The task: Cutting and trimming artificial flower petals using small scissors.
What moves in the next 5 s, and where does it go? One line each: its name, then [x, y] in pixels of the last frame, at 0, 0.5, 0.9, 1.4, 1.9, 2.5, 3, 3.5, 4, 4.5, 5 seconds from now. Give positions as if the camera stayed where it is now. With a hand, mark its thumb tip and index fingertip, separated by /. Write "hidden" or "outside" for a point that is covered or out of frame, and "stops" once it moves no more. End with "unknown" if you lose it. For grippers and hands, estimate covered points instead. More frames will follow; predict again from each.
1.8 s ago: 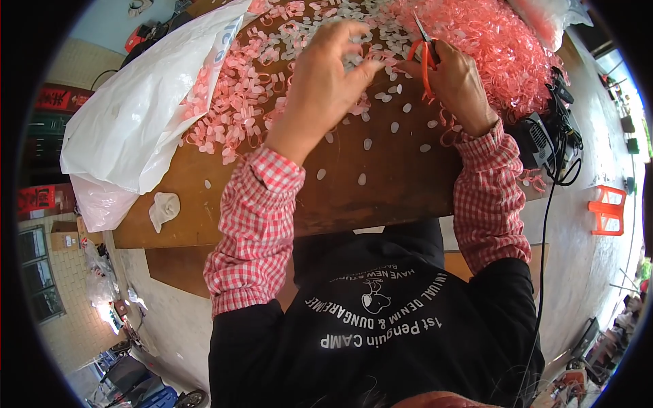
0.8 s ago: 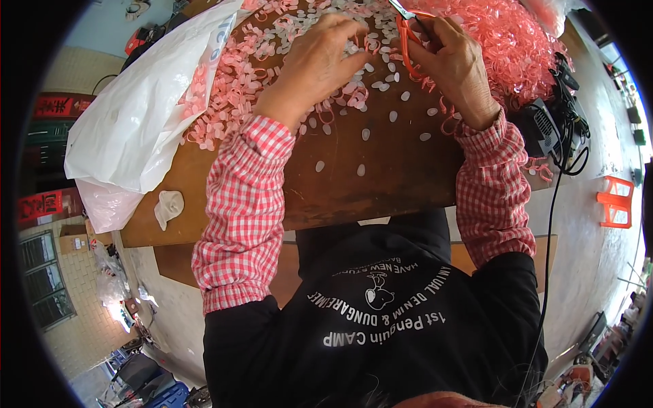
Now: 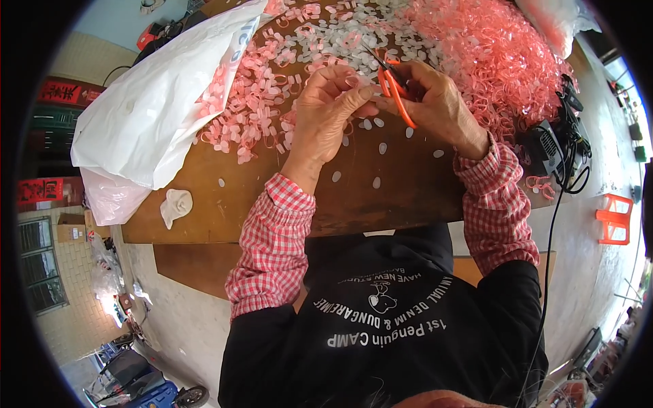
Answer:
orange-handled scissors: [389, 80] [410, 74] [419, 62] [402, 79] [421, 68] [413, 68] [404, 78] [383, 95] [385, 95] [384, 98] [409, 72]
small pink petal piece: hidden [384, 121] [396, 115] [375, 84] [381, 86] [352, 79] [376, 81] [348, 67] [362, 69] [359, 71] [375, 83]
left hand: [362, 87]/[352, 73] [361, 91]/[356, 86] [386, 124]/[384, 112] [371, 90]/[371, 83] [373, 98]/[374, 85] [348, 84]/[346, 69] [368, 93]/[372, 90] [360, 89]/[354, 79] [367, 91]/[366, 81] [363, 87]/[361, 79] [362, 86]/[367, 83]
right hand: [381, 103]/[390, 75] [392, 86]/[408, 61] [401, 71]/[415, 59] [377, 103]/[383, 82] [391, 85]/[390, 70] [387, 84]/[391, 82] [387, 99]/[396, 69] [371, 133]/[388, 82] [368, 129]/[391, 90] [372, 110]/[399, 105] [383, 88]/[386, 77]

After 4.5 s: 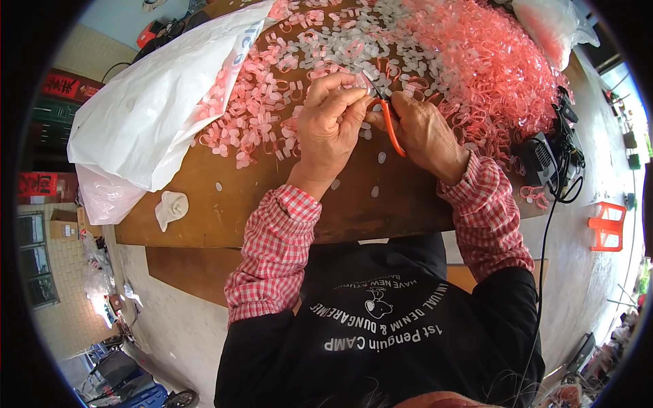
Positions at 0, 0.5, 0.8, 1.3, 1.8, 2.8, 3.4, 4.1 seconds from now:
orange-handled scissors: [386, 108] [411, 83] [403, 89] [457, 69] [415, 85] [382, 101] [379, 106] [376, 111]
small pink petal piece: [363, 82] [378, 93] [380, 98] [356, 87] [388, 100] [354, 88] [359, 92] [359, 89]
left hand: [366, 97]/[365, 89] [366, 96]/[370, 93] [377, 105]/[378, 102] [351, 91]/[354, 97] [380, 108]/[380, 107] [355, 96]/[349, 94] [359, 98]/[353, 98] [360, 101]/[354, 102]
right hand: [373, 120]/[400, 116] [386, 99]/[388, 88] [387, 105]/[390, 89] [429, 71]/[425, 63] [397, 99]/[396, 87] [385, 118]/[397, 88] [383, 119]/[395, 91] [377, 122]/[392, 104]

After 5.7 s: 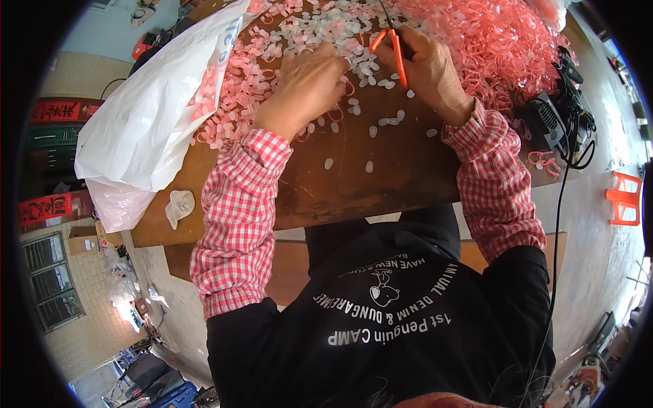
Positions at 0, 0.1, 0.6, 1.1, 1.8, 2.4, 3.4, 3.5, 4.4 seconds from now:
orange-handled scissors: [393, 44] [388, 44] [382, 60] [377, 68] [375, 78] [376, 80] [400, 50] [388, 56] [390, 63]
small pink petal piece: hidden hidden [354, 56] [341, 53] [347, 56] [343, 56] [351, 64] [346, 61] [344, 53]
right hand: [380, 49]/[388, 43] [374, 54]/[383, 49] [364, 71]/[366, 73] [363, 91]/[373, 71] [362, 109]/[379, 62] [361, 91]/[395, 83] [382, 60]/[404, 51] [373, 75]/[398, 50] [372, 80]/[392, 56]

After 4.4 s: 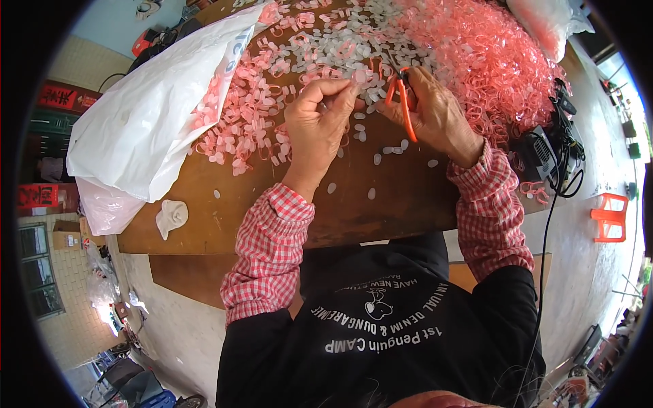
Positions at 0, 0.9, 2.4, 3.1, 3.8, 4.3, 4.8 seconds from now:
orange-handled scissors: [401, 92] [380, 103] [389, 84] [418, 70] [381, 100] stops
small pink petal piece: [359, 78] [362, 87] [380, 93] hidden hidden hidden hidden
left hand: [356, 94]/[355, 88] [364, 94]/[356, 93] [378, 98]/[372, 99] [338, 126]/[330, 117] [359, 90]/[350, 86] [368, 95]/[358, 97] [365, 96]/[353, 98]
right hand: [383, 107]/[403, 84] [383, 108]/[394, 98] [390, 87]/[394, 78] [409, 75]/[439, 76] [374, 115]/[391, 87] [377, 109]/[393, 94] [379, 107]/[395, 99]

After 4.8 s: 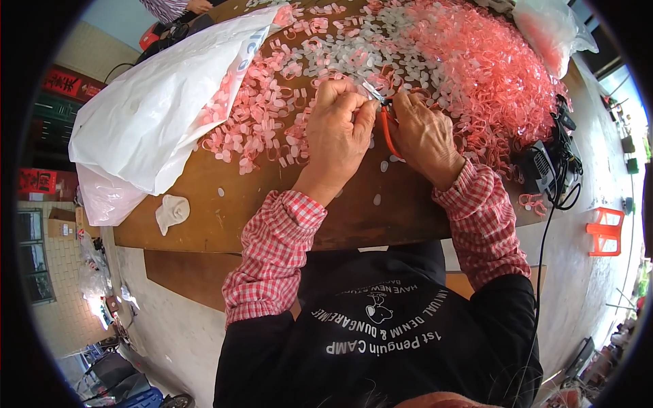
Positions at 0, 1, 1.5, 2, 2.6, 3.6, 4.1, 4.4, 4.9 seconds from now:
orange-handled scissors: [387, 112] [422, 89] [411, 99] [384, 114] [383, 112] [397, 115] [406, 107] [437, 86] [403, 97]
small pink petal piece: [368, 89] [375, 104] [388, 107] [352, 90] [363, 93] [345, 91] [383, 106] hidden hidden
left hand: [375, 104]/[364, 106] [373, 105]/[369, 113] [378, 110]/[383, 110] [346, 96]/[348, 94] [359, 97]/[356, 103] [350, 98]/[344, 101] [374, 114]/[376, 106] [386, 120]/[387, 113] [343, 71]/[340, 59]
right hand: [388, 116]/[403, 109] [414, 97]/[417, 92] [391, 106]/[388, 102] [368, 142]/[393, 98] [368, 137]/[395, 102] [385, 118]/[403, 117] [386, 120]/[388, 107] [413, 87]/[408, 94] [399, 98]/[409, 99]

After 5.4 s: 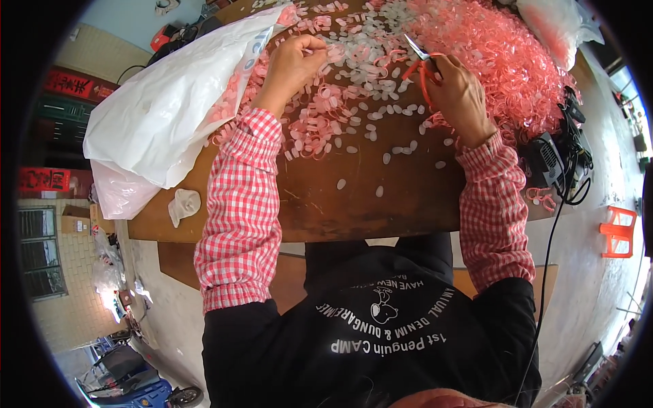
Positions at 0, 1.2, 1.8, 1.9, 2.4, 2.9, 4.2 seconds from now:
orange-handled scissors: [425, 66] [394, 94] stops
small pink petal piece: [334, 53] [373, 71] stops
left hand: [324, 57]/[323, 55] [372, 88]/[366, 84] [370, 85]/[369, 86] [370, 84]/[370, 87] [366, 84]/[364, 92] stops
right hand: [416, 73]/[432, 69] [385, 113]/[402, 81] [382, 109]/[407, 89] [382, 109]/[407, 86] [387, 108]/[408, 89] [390, 107]/[407, 84] [384, 104]/[413, 89]

